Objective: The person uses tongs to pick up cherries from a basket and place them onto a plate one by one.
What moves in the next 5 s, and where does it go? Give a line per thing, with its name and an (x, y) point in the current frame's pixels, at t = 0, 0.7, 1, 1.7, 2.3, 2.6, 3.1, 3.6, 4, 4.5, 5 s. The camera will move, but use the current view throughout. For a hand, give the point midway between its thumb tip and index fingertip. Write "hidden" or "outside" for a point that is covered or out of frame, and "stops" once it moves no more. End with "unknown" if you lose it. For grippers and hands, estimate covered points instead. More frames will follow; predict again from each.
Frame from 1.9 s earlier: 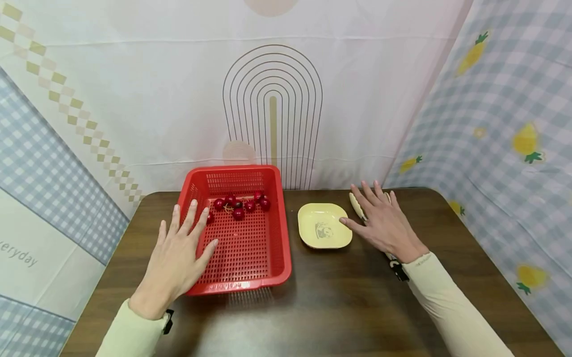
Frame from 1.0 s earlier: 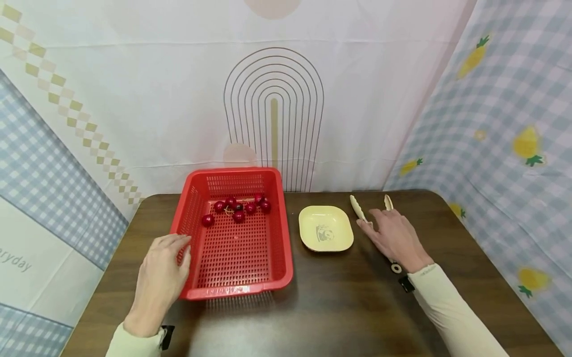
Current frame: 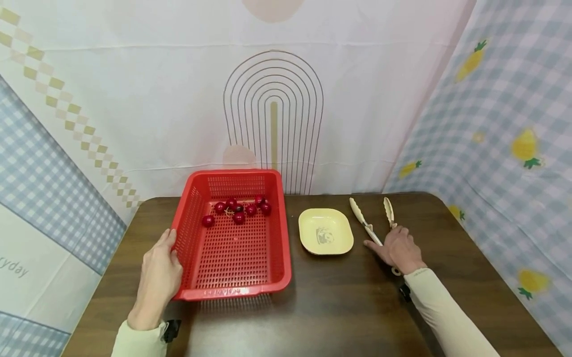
cream kitchen tongs: (381, 230) (383, 229) (383, 228) (381, 228) (379, 219) (377, 214) (366, 205) (350, 198) (337, 196) (317, 194) (299, 199)
right hand: (385, 239) (389, 236) (387, 233) (387, 236) (386, 230) (383, 224) (373, 216) (361, 210) (347, 205) (328, 204) (309, 203)

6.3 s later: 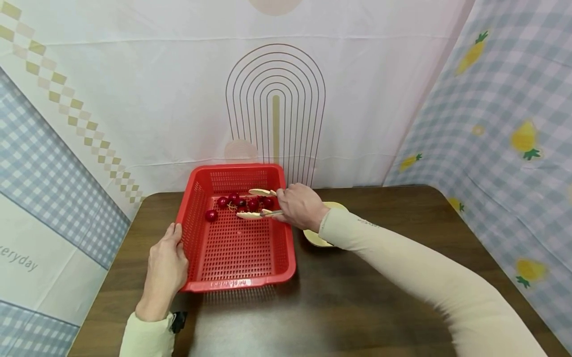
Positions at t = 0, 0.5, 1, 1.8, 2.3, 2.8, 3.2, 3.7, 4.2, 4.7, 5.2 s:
cream kitchen tongs: (273, 203) (267, 207) (264, 211) (264, 209) (273, 202) (281, 199) (296, 195) (313, 194) (334, 198) (349, 211) (348, 218)
red cherry: (241, 213) (241, 213) (242, 212) (243, 209) (246, 202) (252, 198) (264, 193) (278, 188) (298, 189) (315, 200) (317, 210)
right hand: (282, 209) (276, 212) (271, 211) (274, 212) (284, 206) (294, 204) (308, 200) (326, 200) (347, 205) (359, 218) (359, 222)

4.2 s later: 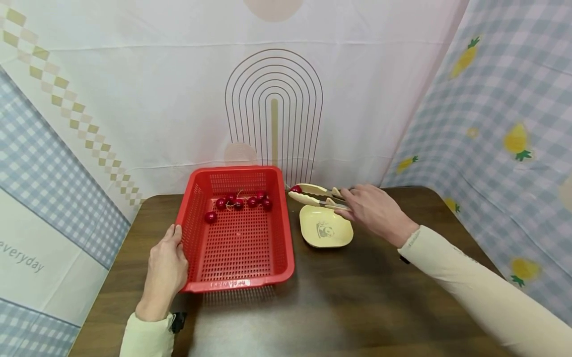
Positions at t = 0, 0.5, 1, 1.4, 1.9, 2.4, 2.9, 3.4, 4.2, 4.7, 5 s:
cream kitchen tongs: (332, 199) (346, 212) (346, 219) (346, 218) (342, 210) (328, 194) (307, 186) (289, 186) (270, 196) stops
red cherry: (296, 190) (313, 201) (314, 211) (311, 218) stops
right hand: (343, 206) (356, 218) (356, 223) (357, 222) (353, 215) (339, 200) (320, 193) (303, 190) (285, 194) stops

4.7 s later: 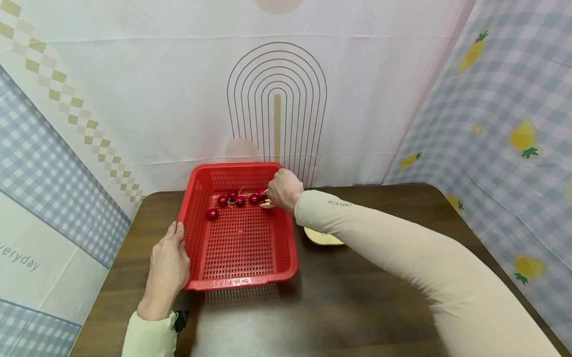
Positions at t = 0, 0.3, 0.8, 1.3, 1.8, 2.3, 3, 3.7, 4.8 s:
cream kitchen tongs: (272, 196) (271, 196) (271, 192) (277, 187) (285, 185) (299, 186) (324, 188) (347, 203) (342, 214)
red cherry: (266, 201) (266, 200) (265, 196) (266, 192) (270, 189) (277, 188) (292, 185) (314, 194) (333, 214)
right hand: (286, 195) (287, 195) (287, 190) (296, 188) (302, 183) (314, 190) (339, 193) (358, 208) (353, 218)

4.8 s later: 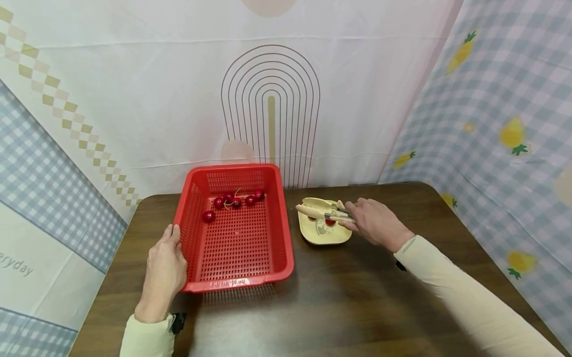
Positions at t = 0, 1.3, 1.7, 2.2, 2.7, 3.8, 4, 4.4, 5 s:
cream kitchen tongs: (337, 213) (318, 183) (302, 181) (285, 186) (274, 191) (264, 198) (265, 198) (266, 197) (272, 193)
right hand: (348, 217) (329, 189) (314, 187) (298, 190) (286, 195) (276, 196) (276, 196) (278, 195) (285, 196)

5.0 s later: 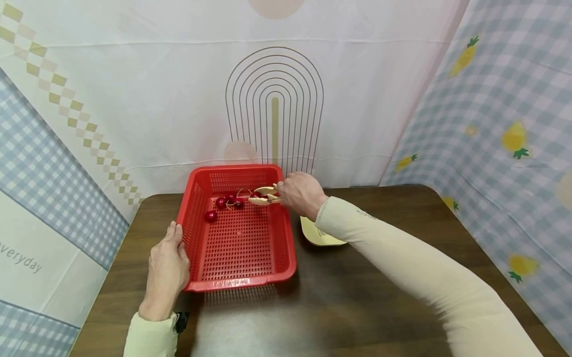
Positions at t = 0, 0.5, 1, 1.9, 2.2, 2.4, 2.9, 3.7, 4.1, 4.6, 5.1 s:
cream kitchen tongs: (274, 193) (285, 191) (296, 191) (325, 200) (331, 206) (335, 211) (338, 221) (337, 220) (336, 214) (337, 201) (332, 196)
red cherry: (256, 195) (263, 191) (270, 189) (291, 192) (297, 196) (304, 200) (308, 211) (322, 233) stops
right hand: (288, 197) (298, 197) (310, 196) (337, 207) (344, 214) (348, 217) (351, 228) (349, 227) (348, 218) (348, 210) (342, 202)

